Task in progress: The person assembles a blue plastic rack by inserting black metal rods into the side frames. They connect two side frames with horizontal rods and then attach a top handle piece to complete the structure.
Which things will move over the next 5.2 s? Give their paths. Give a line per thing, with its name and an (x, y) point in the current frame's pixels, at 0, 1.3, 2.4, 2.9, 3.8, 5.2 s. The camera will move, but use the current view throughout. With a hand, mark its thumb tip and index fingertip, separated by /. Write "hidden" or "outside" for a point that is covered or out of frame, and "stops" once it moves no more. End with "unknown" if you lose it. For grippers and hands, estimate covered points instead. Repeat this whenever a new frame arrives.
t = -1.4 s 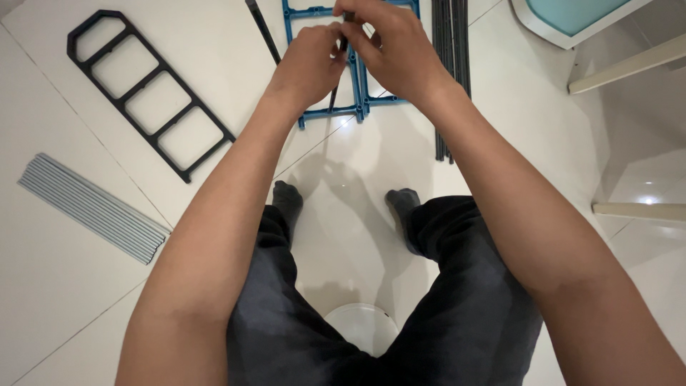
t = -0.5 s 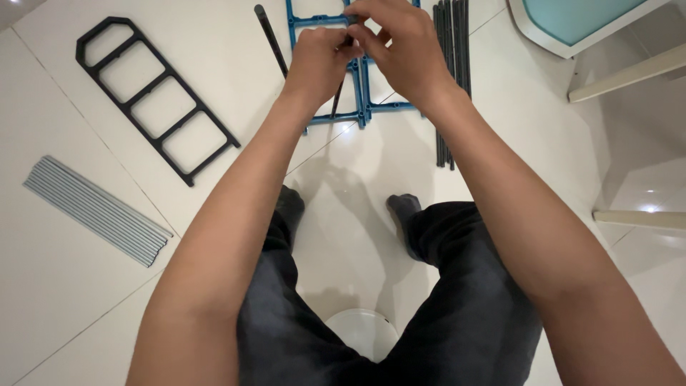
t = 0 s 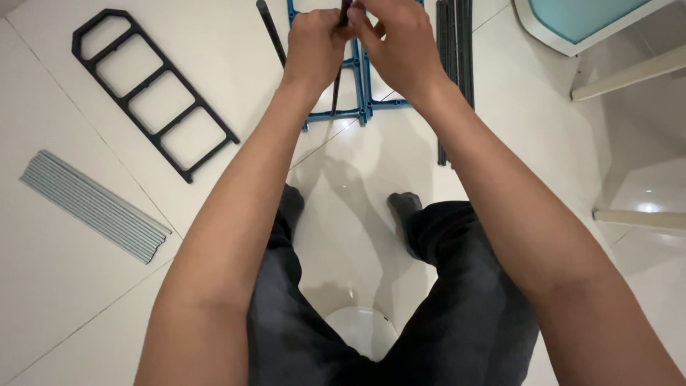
black metal rod: (340, 58) (350, 50) (333, 58) (337, 53) (339, 48) (309, 13)
left hand: (352, 23)/(350, 29) (347, 21)/(346, 30) (344, 29)/(343, 32) (340, 25)/(341, 26) (346, 19)/(343, 22) (378, 103)/(367, 102)
right hand: (352, 16)/(353, 8) (355, 36)/outside (340, 3)/outside outside (345, 3)/outside (440, 143)/(446, 141)

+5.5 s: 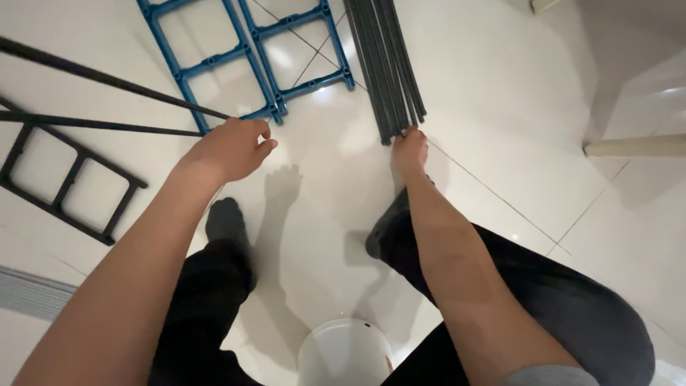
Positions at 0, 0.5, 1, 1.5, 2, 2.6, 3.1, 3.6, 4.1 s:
black metal rod: (394, 64) (383, 25) (350, 155) (205, 112) (228, 99) (221, 105) (216, 108) (219, 107) (221, 105)
left hand: (272, 141)/(265, 138) (278, 144)/(271, 134) (254, 147)/(250, 132) (233, 118)/(207, 71) (242, 103)/(212, 51) (236, 81)/(236, 70) (222, 87)/(228, 65) (222, 81)/(220, 68) (225, 80)/(221, 72)
right hand: (400, 137)/(404, 134) (419, 80)/(422, 74) (344, 7)/(357, 9) (158, 36)/(164, 28) (185, 40)/(197, 36) (176, 62)/(182, 56) (181, 71)/(185, 67) (220, 58)/(222, 65) (236, 55)/(223, 60)

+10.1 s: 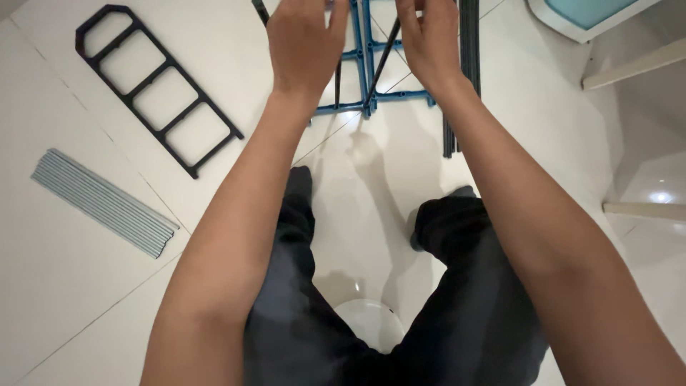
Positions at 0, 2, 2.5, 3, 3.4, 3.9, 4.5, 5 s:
black metal rod: (339, 64) (339, 64) (339, 64) (339, 64) (339, 64) (339, 64) (345, 55) (354, 41)
black metal rod: (385, 54) (393, 52) (385, 54) (374, 54) (385, 52) (386, 52) (394, 60) (412, 35)
right hand: outside/(401, 2) outside/(421, 10) outside/(412, 11) outside/(384, 14) outside/(398, 7) outside (397, 16)/(399, 8) outside

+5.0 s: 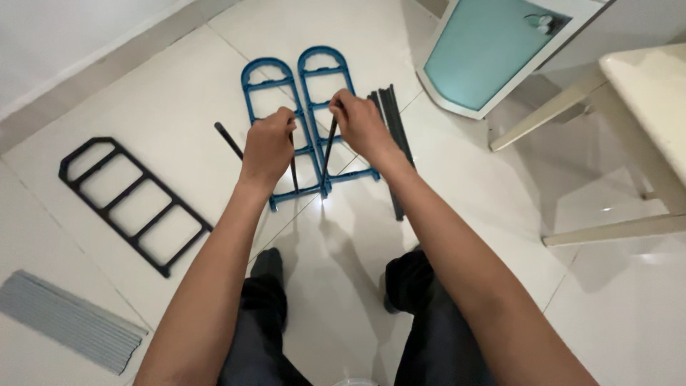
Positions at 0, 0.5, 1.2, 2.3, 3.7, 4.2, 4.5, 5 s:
black metal rod: (292, 155) (289, 163) (276, 156) stops
black metal rod: (330, 145) (326, 156) (325, 160) (313, 149) stops
blue plastic side frame: (333, 110) (333, 110) (333, 110) (333, 110) (342, 100) (376, 100) (375, 71) (329, 77)
left hand: (292, 125)/(291, 124) (296, 124)/(292, 123) (290, 122)/(290, 121) (285, 129)/(288, 109) (320, 182)/(309, 172) (295, 140)/(289, 143) (328, 154)/(316, 125) (356, 153)/(350, 141)
right hand: (332, 110)/(336, 111) (337, 129)/(344, 135) (334, 133)/(340, 135) (388, 176)/(391, 174) (358, 162)/(359, 171) (402, 110)/(398, 118) (397, 109)/(397, 109) (358, 123)/(362, 115)

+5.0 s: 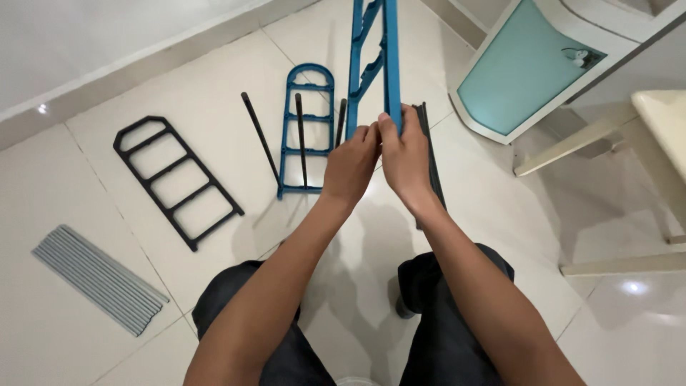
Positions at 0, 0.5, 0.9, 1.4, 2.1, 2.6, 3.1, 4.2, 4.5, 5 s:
blue plastic side frame: (373, 54) (367, 62) (382, 64) (337, 49) (327, 58) (311, 75) (309, 83) (309, 87) stops
left hand: (378, 145)/(375, 133) (362, 132)/(357, 117) (338, 118)/(337, 114) (310, 100)/(305, 95) (216, 101)/(219, 80) (251, 106)/(250, 98) (251, 103)/(247, 92) (248, 106)/(247, 96) (248, 104)/(249, 98) (252, 112)/(251, 105)
right hand: (386, 112)/(390, 108) (401, 106)/(387, 115) (375, 121)/(359, 125) (371, 109)/(366, 98) (376, 82)/(372, 73) (365, 92)/(361, 87) (361, 96)/(360, 111) (357, 98)/(355, 109) (358, 97)/(356, 109) (362, 96)/(358, 102)

